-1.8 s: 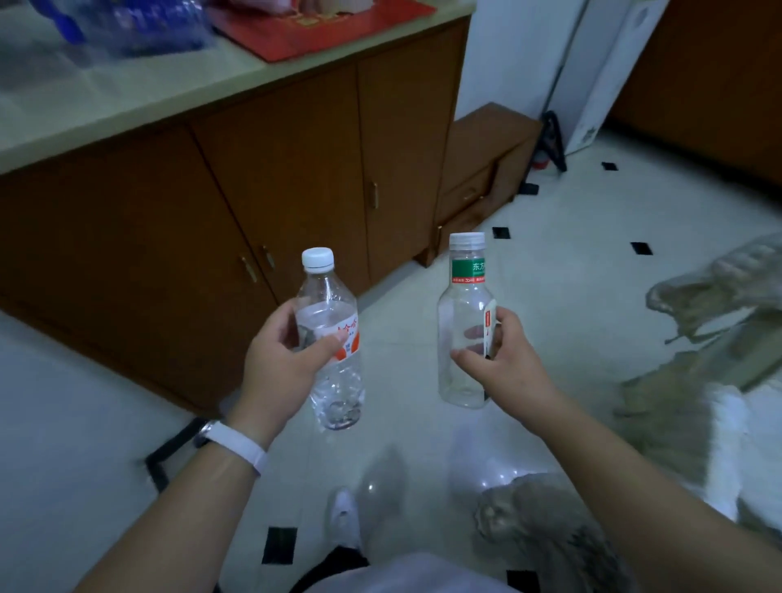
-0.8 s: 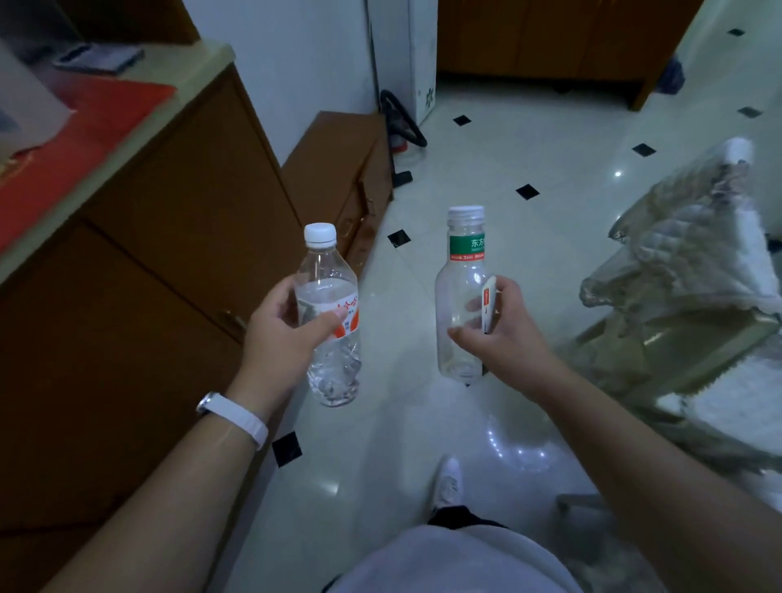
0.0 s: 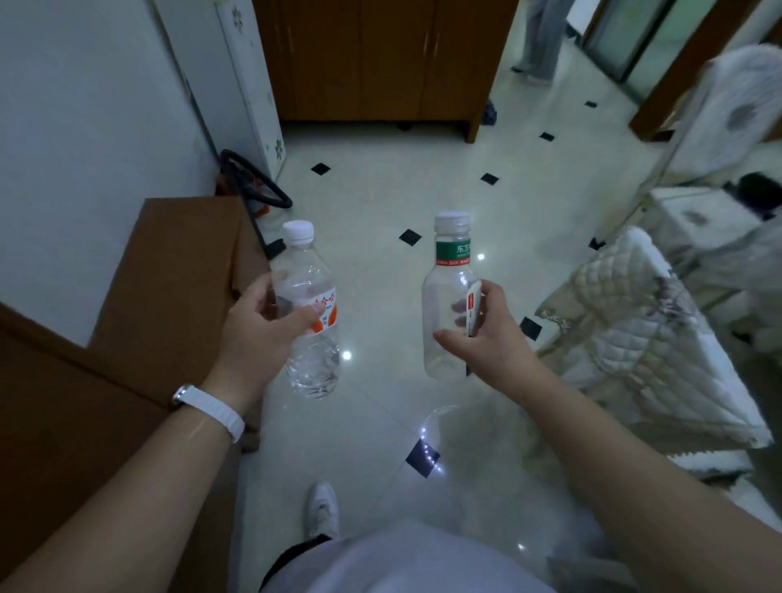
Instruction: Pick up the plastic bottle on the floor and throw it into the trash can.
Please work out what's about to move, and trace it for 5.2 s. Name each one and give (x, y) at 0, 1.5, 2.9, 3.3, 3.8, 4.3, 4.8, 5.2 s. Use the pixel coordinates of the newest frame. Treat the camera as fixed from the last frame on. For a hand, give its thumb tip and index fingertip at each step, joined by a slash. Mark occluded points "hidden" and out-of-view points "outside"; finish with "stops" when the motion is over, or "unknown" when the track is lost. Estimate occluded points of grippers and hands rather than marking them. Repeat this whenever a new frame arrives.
clear water bottle with red and white label: (307, 311) (508, 85) (654, 25) (669, 15) outside outside outside outside
empty clear bottle with green neck label: (451, 297) (571, 131) (706, 61) (716, 47) (713, 10) (729, 5) (771, 4) outside
left hand: (323, 307)/(305, 275) (510, 95)/(510, 77) (654, 32)/(655, 22) (669, 22)/(671, 13) outside outside outside outside
right hand: (438, 332)/(466, 290) (553, 136)/(582, 129) (690, 61)/(717, 63) (701, 49)/(725, 49) (698, 11)/(723, 13) (714, 10)/(737, 3) (756, 7)/(778, 3) (773, 13)/outside

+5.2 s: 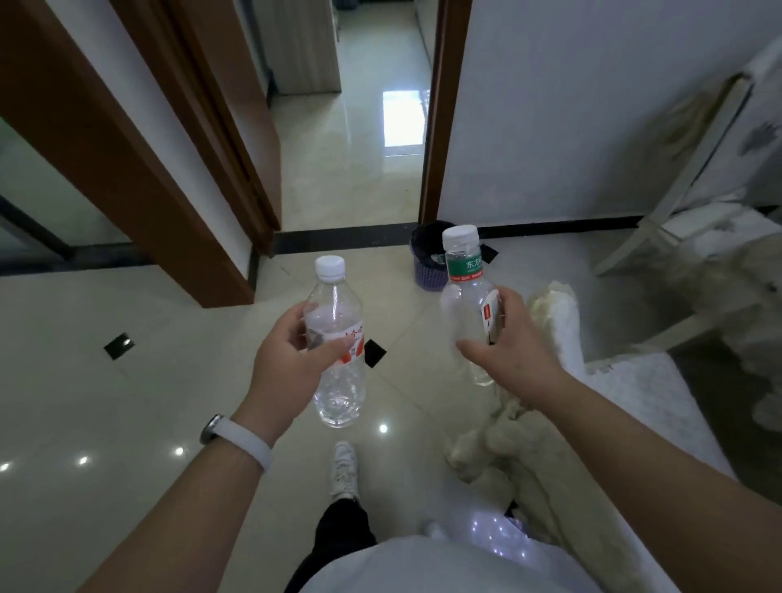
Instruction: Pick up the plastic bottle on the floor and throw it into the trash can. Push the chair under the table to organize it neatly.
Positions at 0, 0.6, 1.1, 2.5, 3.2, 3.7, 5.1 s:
clear water bottle with red and white label: (336, 342) (345, 217) (403, 157) (440, 138) (433, 218) (435, 257) (435, 257)
empty clear bottle with green neck label: (472, 307) (469, 246) (497, 196) (492, 155) (450, 233) (439, 261) (439, 261)
left hand: (352, 342)/(333, 302) (347, 200)/(342, 177) (418, 140)/(412, 121) (454, 115)/(446, 106) (443, 203)/(433, 196) (437, 234)/(422, 234) (584, 43)/(583, 39)
right hand: (457, 339)/(484, 296) (429, 237)/(460, 207) (481, 173)/(508, 152) (487, 120)/(498, 106) (456, 213)/(455, 204) (451, 239)/(450, 228) (613, 48)/(622, 46)

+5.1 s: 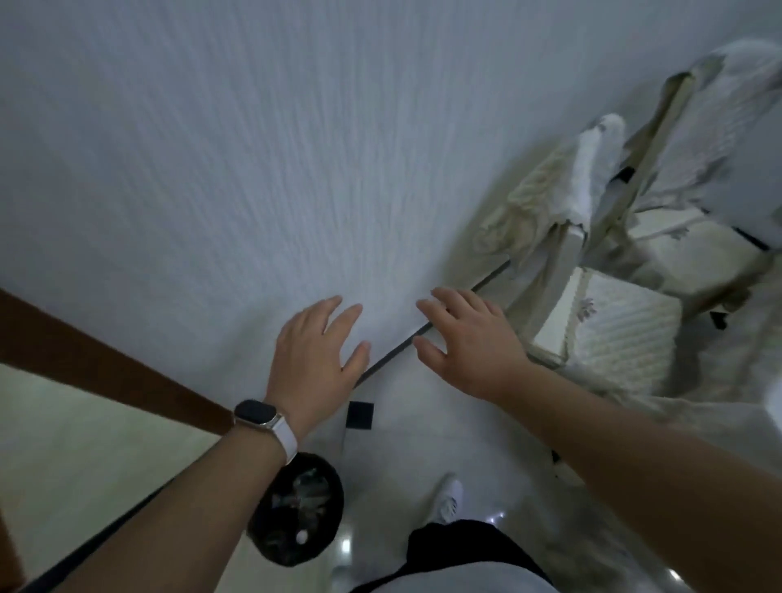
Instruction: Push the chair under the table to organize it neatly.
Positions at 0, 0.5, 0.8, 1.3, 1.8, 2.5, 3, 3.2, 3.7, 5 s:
dining chair with cream quilted cover: (577, 269) (577, 269) (577, 269) (577, 269) (569, 273) (567, 279) (585, 277) (599, 283) (637, 296) (711, 361)
left hand: (362, 344)/(353, 311) (541, 249)/(530, 221) (596, 226)/(591, 199) (576, 177)/(580, 163) (576, 176)/(586, 166) (584, 165)/(599, 152) (622, 172)/(649, 149) (667, 163)/(692, 148) outside outside
right hand: (418, 339)/(425, 307) (612, 261)/(615, 240) (664, 243)/(670, 225) (621, 200)/(636, 191) (574, 195)/(597, 190) (568, 195)/(588, 189) (619, 185)/(643, 177) (660, 186)/(684, 177) outside outside

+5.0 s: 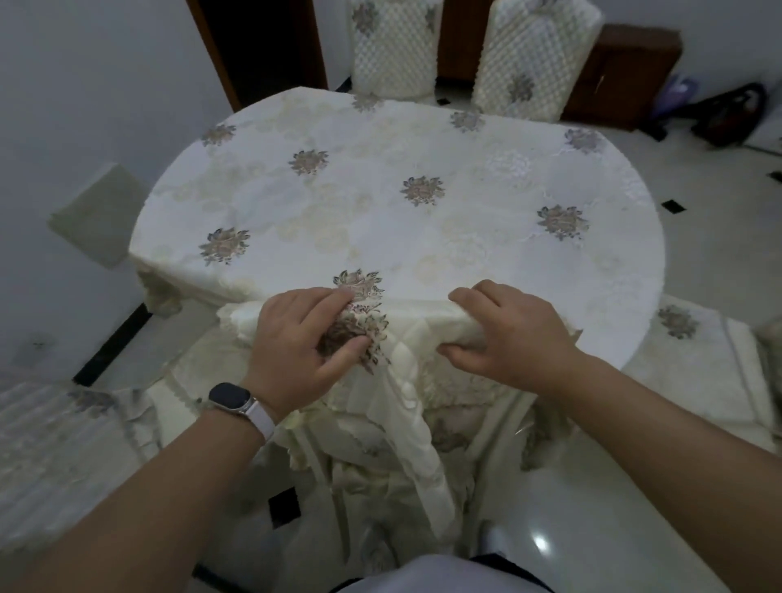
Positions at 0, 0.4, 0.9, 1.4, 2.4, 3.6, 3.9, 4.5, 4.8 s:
dining chair with cream quilted cover: (403, 373) (399, 384) (401, 415) (391, 399) (396, 402) (408, 410) (408, 403) (407, 394) (412, 388)
left hand: (361, 329)/(347, 290) (356, 343)/(333, 304) (352, 377)/(334, 335) (337, 360)/(325, 318) (340, 366)/(336, 327) (359, 384)/(355, 360) (360, 374)/(357, 353) (366, 365)/(364, 346) (374, 361)/(373, 342)
right hand: (441, 344)/(455, 303) (443, 352)/(463, 315) (442, 400)/(473, 372) (423, 390)/(456, 369) (426, 395)/(456, 381) (455, 406)/(481, 390) (452, 397)/(483, 389) (444, 386)/(473, 378) (447, 382)/(474, 373)

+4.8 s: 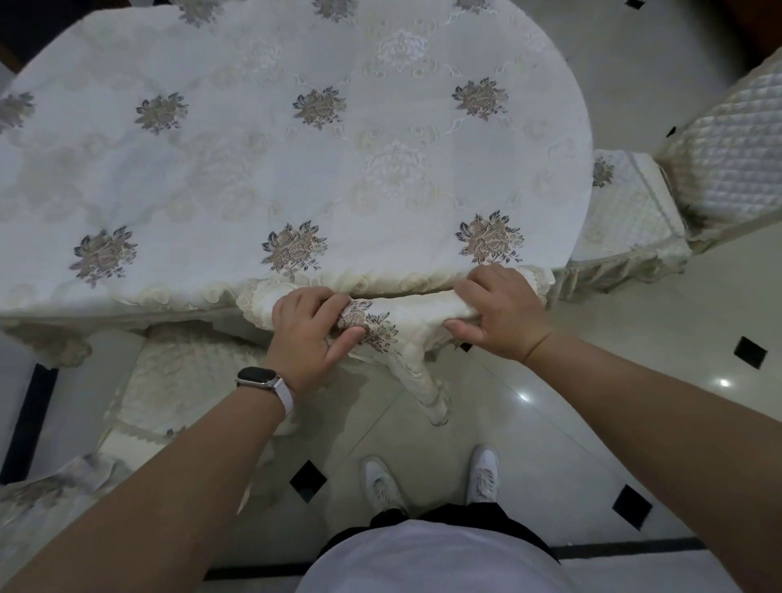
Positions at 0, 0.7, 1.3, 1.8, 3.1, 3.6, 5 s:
dining chair with cream quilted cover: (398, 328) (402, 337) (274, 354) stops
dining chair with cream quilted cover: (122, 440) (122, 440) (122, 440) (122, 440) (122, 440) outside outside
left hand: (359, 320)/(347, 299) (354, 336)/(339, 303) (271, 442)/(238, 416) (38, 519)/(3, 495) outside outside outside
right hand: (444, 309)/(463, 289) (436, 330)/(428, 291) (351, 385)/(320, 338) (125, 448)/(93, 399) outside outside outside

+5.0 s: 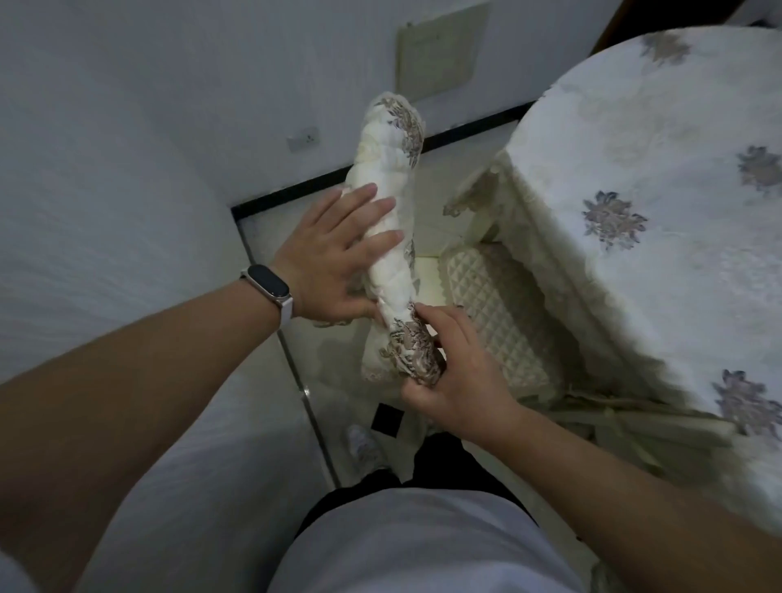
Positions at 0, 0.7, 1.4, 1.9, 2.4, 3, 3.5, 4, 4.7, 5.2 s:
dining chair with cream quilted cover: (409, 269) (468, 280) (521, 264) (548, 296) (532, 299) (506, 313) (508, 322) (524, 309) (510, 304) (508, 305)
left hand: (395, 299)/(396, 225) (588, 211)/(575, 182) (675, 172)/(665, 130) (695, 158)/(692, 140) (634, 121)/(621, 117) (578, 168)/(565, 156) (574, 209)/(561, 193) (598, 197)/(583, 180) (568, 206)/(565, 182) (565, 207)/(558, 196)
right hand: (407, 375)/(415, 301) (546, 326)/(562, 284) (706, 277)/(716, 244) (694, 213)/(737, 215) (674, 188)/(692, 226) (605, 230)/(637, 260) (619, 261)/(640, 302) (639, 247)/(661, 288) (598, 245)/(628, 279) (595, 248)/(622, 281)

